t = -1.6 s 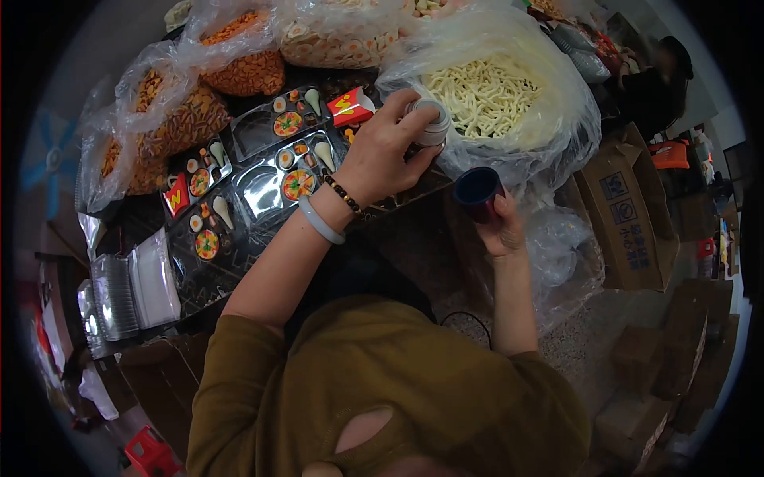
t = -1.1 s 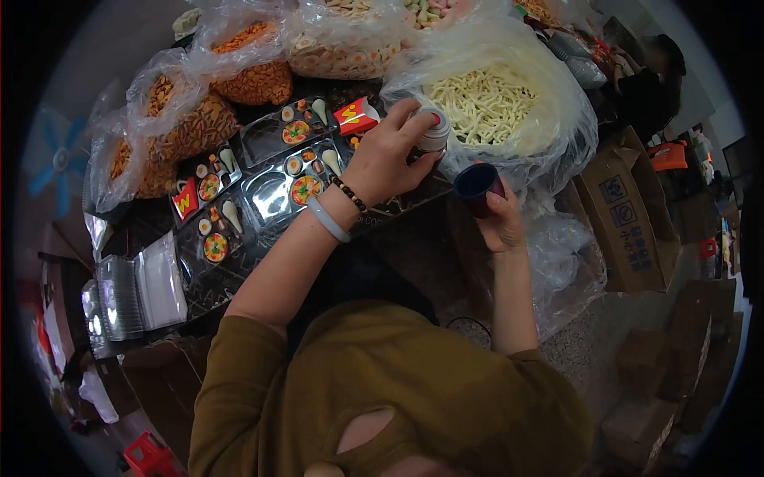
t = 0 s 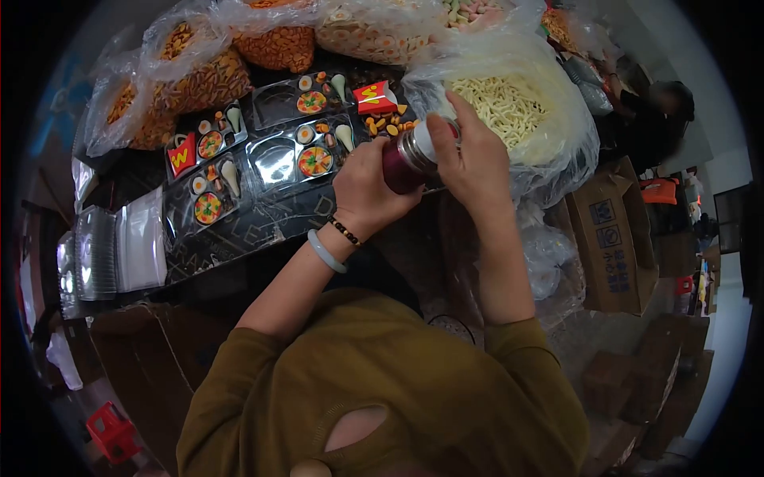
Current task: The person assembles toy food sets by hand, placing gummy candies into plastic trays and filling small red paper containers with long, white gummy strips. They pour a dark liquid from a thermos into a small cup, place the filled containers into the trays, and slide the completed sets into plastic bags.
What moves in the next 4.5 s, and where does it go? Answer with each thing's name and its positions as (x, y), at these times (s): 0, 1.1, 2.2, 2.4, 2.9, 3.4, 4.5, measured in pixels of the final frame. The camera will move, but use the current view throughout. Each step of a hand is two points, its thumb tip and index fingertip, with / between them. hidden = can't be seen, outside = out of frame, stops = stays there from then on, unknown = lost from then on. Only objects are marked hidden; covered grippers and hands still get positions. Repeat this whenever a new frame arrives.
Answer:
maroon thermos with white stopper: (408, 159) (414, 199) (433, 180) (441, 165) (452, 172) (451, 166) (438, 171)
left hand: (417, 183)/(390, 142) (416, 247)/(443, 191) (429, 225)/(440, 173) (441, 209)/(439, 157) (455, 213)/(449, 161) (451, 195)/(436, 155) (441, 207)/(426, 160)
right hand: (426, 122)/(454, 99) (447, 181)/(418, 141) (480, 183)/(450, 138) (468, 162)/(458, 114) (460, 155)/(461, 116) (465, 126)/(476, 134) (482, 152)/(492, 128)

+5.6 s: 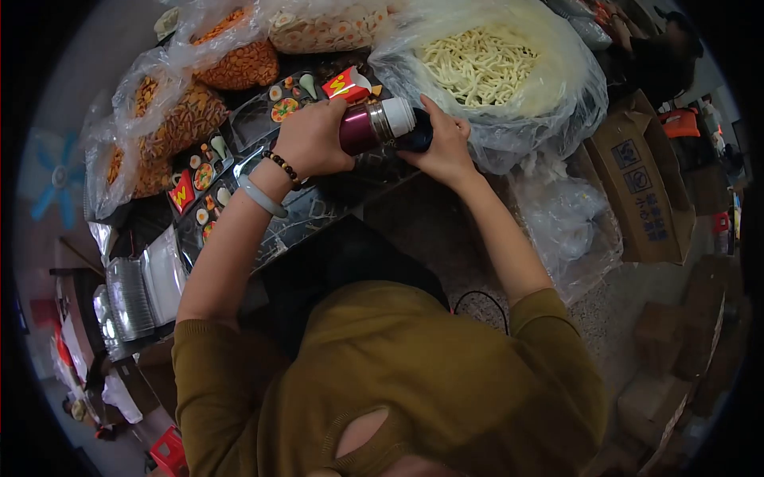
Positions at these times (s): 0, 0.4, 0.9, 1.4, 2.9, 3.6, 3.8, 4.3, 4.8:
maroon thermos with white stopper: (363, 126) (356, 113) (362, 98) (366, 95) (371, 84) (370, 84) (371, 85) (371, 90) (365, 117)
left hand: (347, 154)/(339, 119) (332, 131)/(343, 97) (336, 109)/(355, 76) (340, 105)/(359, 76) (338, 91)/(366, 64) (339, 90)/(367, 62) (339, 91)/(367, 64) (343, 97)/(367, 69) (341, 136)/(352, 103)
right hand: (403, 156)/(422, 97) (403, 159)/(421, 101) (404, 160)/(420, 108) (409, 167)/(433, 111) stops

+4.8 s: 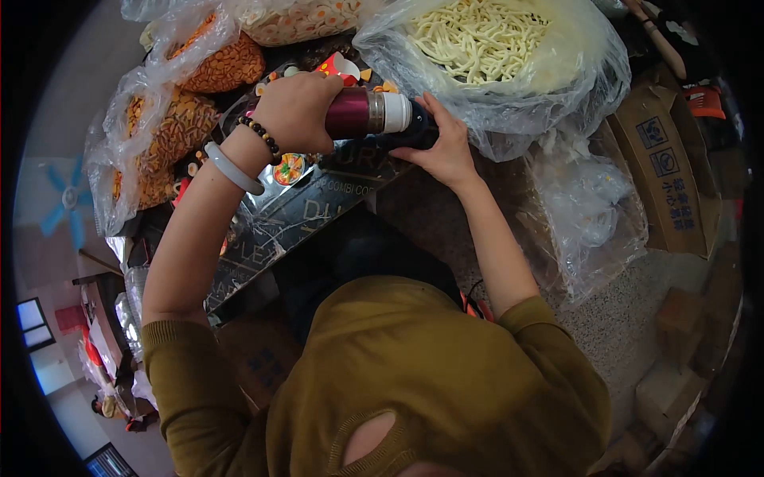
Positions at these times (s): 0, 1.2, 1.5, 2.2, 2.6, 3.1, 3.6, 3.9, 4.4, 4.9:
maroon thermos with white stopper: (344, 112) (345, 120) (360, 116) (384, 113) (372, 133) (376, 132) (390, 120) (383, 114) (366, 114) (397, 92)
small dark thermos cup: (411, 129) (411, 124) (433, 109) (610, 35) (635, 41) (621, 49) hidden hidden hidden hidden
left hand: (320, 137)/(328, 98) (332, 149)/(330, 109) (354, 151)/(343, 94) (422, 140)/(387, 98) (415, 154)/(386, 109) (419, 150)/(382, 96) (418, 147)/(375, 96) (414, 146)/(350, 90) (400, 139)/(348, 98) (427, 140)/(360, 70)
right hand: (397, 153)/(424, 92) (394, 148)/(421, 88) (414, 138)/(447, 73) (595, 37)/(623, 23) (623, 41)/(649, 45) (613, 48)/(632, 53) (623, 28)/(637, 29) (453, 45)/(444, 10) (368, 108)/(356, 79) (385, 123)/(406, 11)

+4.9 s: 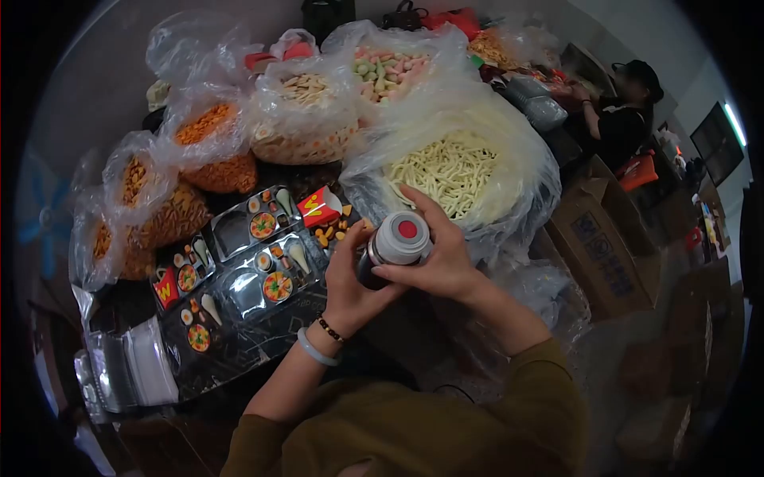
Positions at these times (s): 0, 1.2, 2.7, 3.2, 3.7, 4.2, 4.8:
maroon thermos with white stopper: (392, 247) (434, 83) (545, 73) (522, 86) (503, 79) (506, 79) hidden
left hand: (406, 280)/(364, 226) (403, 288)/(402, 244) (390, 300)/(392, 258) (390, 282)/(398, 262) (382, 288)/(392, 269) (391, 285)/(401, 260) (389, 288)/(372, 249)
right hand: (383, 271)/(406, 187) (457, 62)/(475, 27) (539, 57)/(574, 49) (517, 76)/(539, 71) (499, 69)/(521, 65) (508, 74)/(523, 67) (408, 144)/(401, 134)

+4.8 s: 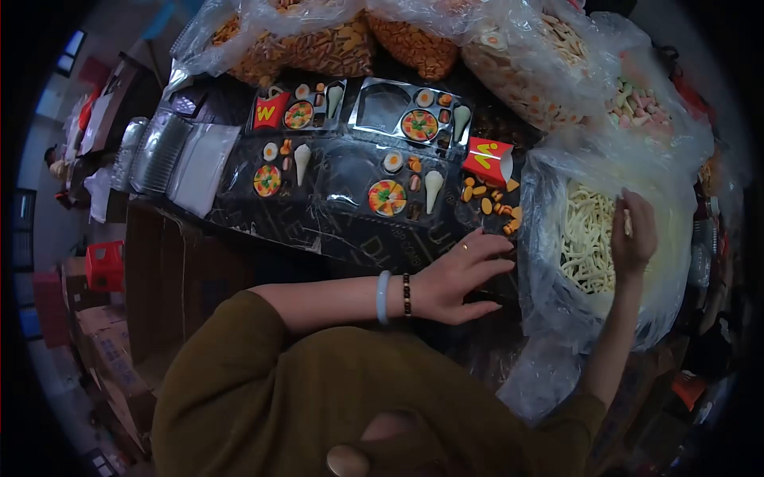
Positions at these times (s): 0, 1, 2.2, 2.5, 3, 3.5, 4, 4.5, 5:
red paper fry container with yellow W: (488, 160) (429, 216) (555, 215) (551, 211) (550, 216) (552, 218) (560, 222) (515, 188) (389, 99)
left hand: (489, 309)/(513, 265) (427, 236)/(433, 200) (567, 215)/(557, 202) (564, 210)/(556, 197) (569, 219)/(555, 202) (573, 221)/(562, 207) (579, 234)/(567, 206) (531, 185)/(509, 165) (365, 124)/(346, 81)
right hand: (622, 201)/(627, 188) (435, 263)/(441, 237) (579, 226)/(581, 227) (579, 223)/(579, 224) (590, 234)/(602, 227) (591, 224)/(594, 216) (574, 235)/(577, 223) (527, 200)/(526, 197) (388, 97)/(389, 95)

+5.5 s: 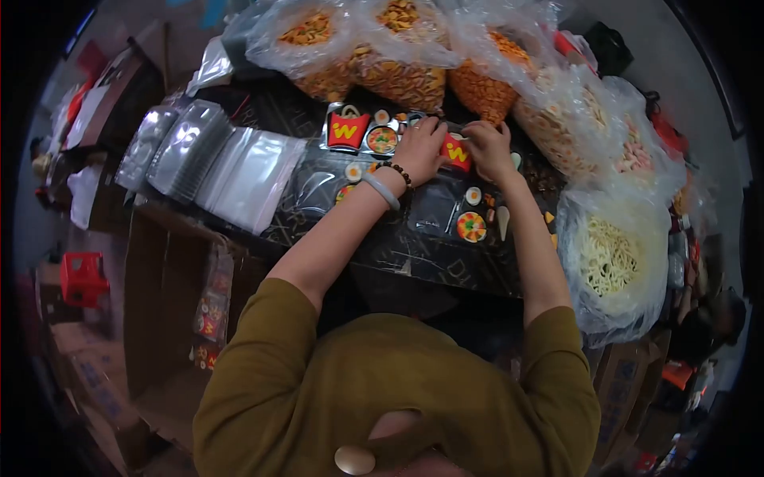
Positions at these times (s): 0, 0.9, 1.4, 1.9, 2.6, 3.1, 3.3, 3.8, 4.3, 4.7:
stack of flat red paper containers: (569, 48) (569, 48) (569, 48) (565, 49) (562, 40) (617, 96) (585, 83) (597, 90) (591, 74) (596, 79)
left hand: (443, 158)/(446, 126) (348, 145)/(334, 127) (350, 146)/(335, 119) (402, 181)/(398, 153) (430, 190)/(427, 165) (443, 204)/(442, 180) (463, 221)/(464, 196) (470, 245)/(473, 218) (481, 250)/(484, 224) (543, 218)/(553, 198)
right hand: (465, 139)/(464, 133) (341, 118)/(349, 119) (381, 96)/(387, 89) (579, 58)/(584, 58) (578, 49)/(576, 45) (642, 131)/(643, 113) (608, 122)/(612, 106) (621, 139)/(627, 141) (625, 114)/(626, 115) (628, 121)/(632, 121)

